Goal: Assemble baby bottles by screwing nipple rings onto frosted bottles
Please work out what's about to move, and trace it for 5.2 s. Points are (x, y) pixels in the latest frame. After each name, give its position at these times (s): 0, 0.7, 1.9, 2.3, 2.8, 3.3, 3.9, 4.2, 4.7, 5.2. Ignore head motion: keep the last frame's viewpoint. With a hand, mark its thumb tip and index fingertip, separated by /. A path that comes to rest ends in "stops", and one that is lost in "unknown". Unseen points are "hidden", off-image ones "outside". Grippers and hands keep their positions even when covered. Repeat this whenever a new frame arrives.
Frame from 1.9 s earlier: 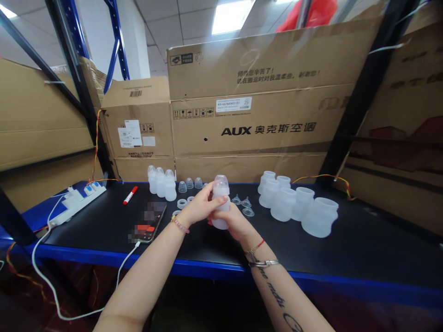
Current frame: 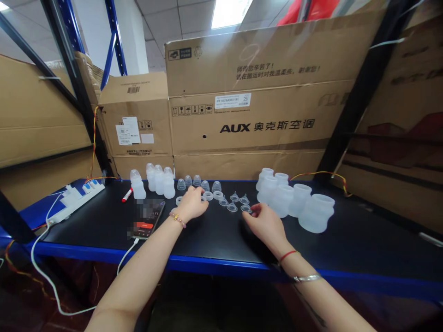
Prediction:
clear silicone nipple: (232, 207) (233, 208) (213, 195) (218, 196) (216, 194) (220, 200) stops
translucent screw ring: (202, 201) (202, 201) (218, 206) (227, 207) (225, 206) (223, 205) (224, 204) (222, 205) (221, 205) (219, 203)
left hand: (208, 201)/(206, 193) (236, 207)/(233, 204) (216, 186)/(210, 197) (221, 183)/(221, 196) (220, 187)/(213, 189) (226, 197)/(224, 199) (218, 204)/(217, 200) (220, 202)/(214, 201) (217, 205)/(212, 203) (220, 203)/(223, 198)
right hand: (246, 212)/(250, 211) (241, 216)/(242, 220) (210, 210)/(212, 210) (221, 205)/(224, 214) unknown

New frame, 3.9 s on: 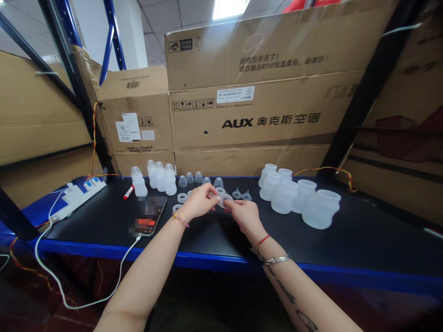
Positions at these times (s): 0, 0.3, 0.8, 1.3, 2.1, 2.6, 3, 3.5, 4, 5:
translucent screw ring: (226, 201) (224, 202) (223, 202) (221, 200) (219, 199) (220, 197) (219, 199) (220, 195) (219, 192) (223, 194)
left hand: (220, 201)/(219, 197) (222, 199)/(216, 198) (219, 202)/(214, 200) (222, 200)/(225, 195) (223, 200)/(222, 197) (218, 198)/(222, 196) (220, 196)/(225, 194) (220, 196)/(225, 192) (219, 195)/(219, 194) (217, 192)/(221, 195)
right hand: (225, 202)/(224, 208) (224, 202)/(224, 209) (219, 203)/(223, 212) (218, 202)/(217, 198) (216, 193)/(223, 204) (217, 193)/(218, 205) (217, 189)/(222, 203) (220, 197)/(221, 204) (218, 193)/(220, 200) (222, 196)/(222, 199)

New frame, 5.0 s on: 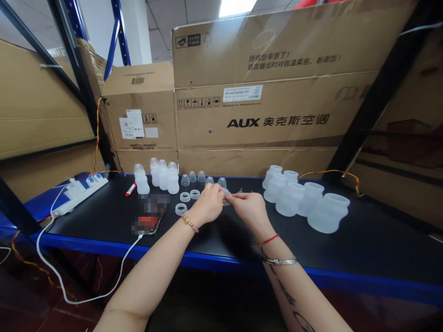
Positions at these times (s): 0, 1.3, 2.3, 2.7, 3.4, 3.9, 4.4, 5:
clear silicone nipple: (225, 194) (223, 191) (219, 190) (220, 191) (216, 188) (219, 191) (220, 191) (215, 188)
translucent screw ring: (226, 194) (225, 192) (221, 191) (222, 191) (216, 188) (219, 191) (221, 191) (216, 188)
left hand: (221, 192)/(225, 195) (221, 193)/(222, 192) (213, 188)/(216, 191) (214, 189)/(218, 191) (214, 187)/(215, 186) (221, 193)/(219, 192) stops
right hand: (225, 196)/(225, 199) (226, 195)/(225, 193) (218, 194)/(219, 198) (221, 195)/(220, 198) (217, 191)/(219, 195) (223, 194)/(222, 200) (222, 193)/(220, 201) (219, 190)/(220, 194)

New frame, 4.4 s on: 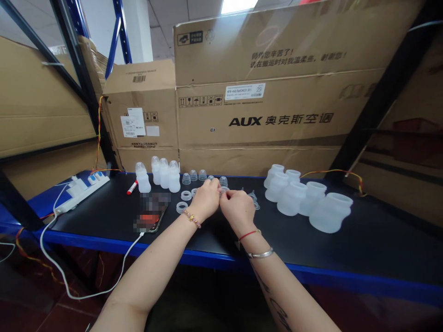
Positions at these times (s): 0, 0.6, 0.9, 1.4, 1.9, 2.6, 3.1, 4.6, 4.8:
clear silicone nipple: (222, 190) (217, 187) (220, 186) (220, 189) (221, 188) (221, 189) (219, 189) (213, 181) (216, 185)
translucent screw ring: (223, 190) (218, 187) (220, 186) (221, 190) (222, 189) (222, 189) (220, 190) (213, 182) (216, 186)
left hand: (219, 189)/(220, 190) (218, 188)/(221, 188) (218, 186)/(222, 186) (215, 191)/(219, 192) (219, 189)/(223, 187) (218, 191)/(224, 186) (214, 191)/(221, 189) (209, 175)/(212, 173) (213, 177)/(219, 177)
right hand: (224, 192)/(222, 200) (221, 189)/(222, 193) (224, 190)/(222, 192) (226, 194)/(221, 199) (223, 191)/(222, 195) (227, 192)/(225, 194) (223, 190)/(220, 195) (226, 179)/(226, 184) (220, 184)/(223, 186)

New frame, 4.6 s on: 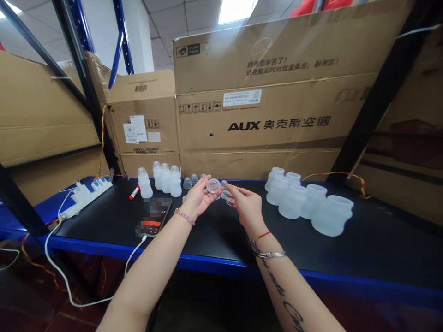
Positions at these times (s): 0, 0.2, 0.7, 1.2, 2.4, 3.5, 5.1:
clear silicone nipple: (213, 185) (216, 189) (219, 193) (216, 193) (210, 190) (231, 193) (225, 192)
translucent screw ring: (213, 186) (216, 190) (219, 194) (216, 194) (210, 191) (231, 198) (225, 197)
frosted bottle body: (332, 216) (332, 216) (332, 216) (332, 216) hidden (232, 216) hidden
left hand: (209, 179)/(212, 177) (213, 181)/(219, 181) (219, 183)/(226, 187) (215, 183)/(221, 185) (209, 182)/(213, 183) (239, 205)/(240, 190) (234, 202)/(236, 188)
right hand: (225, 183)/(226, 188) (220, 188)/(224, 190) (221, 194)/(220, 200) (224, 190)/(231, 196) unknown

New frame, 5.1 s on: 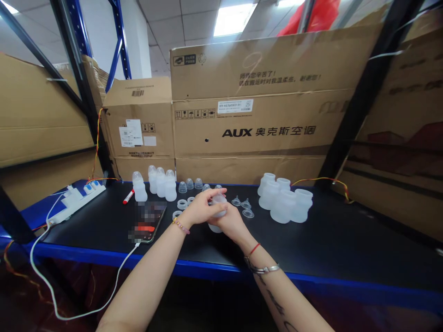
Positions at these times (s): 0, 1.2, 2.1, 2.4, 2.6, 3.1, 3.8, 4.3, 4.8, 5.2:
clear silicone nipple: (219, 196) (219, 195) (215, 187) (213, 188) (214, 192) (212, 188) (218, 196) (218, 197) (216, 198) (219, 196)
translucent screw ring: (219, 201) (219, 201) (215, 195) (214, 195) (214, 198) (213, 194) (218, 203) (218, 202) (216, 204) (220, 202)
frosted bottle body: hidden (219, 219) (215, 218) (215, 217) (214, 222) (216, 226) (219, 230) (220, 226) (222, 224) (223, 222)
left hand: (227, 206)/(229, 192) (224, 201)/(231, 198) (212, 198)/(222, 191) (222, 191)/(221, 187) (227, 203)/(227, 196) (223, 196)/(221, 186) (231, 206)/(230, 200) (224, 188)/(226, 196) (219, 184)/(223, 192) (235, 205)/(229, 196)

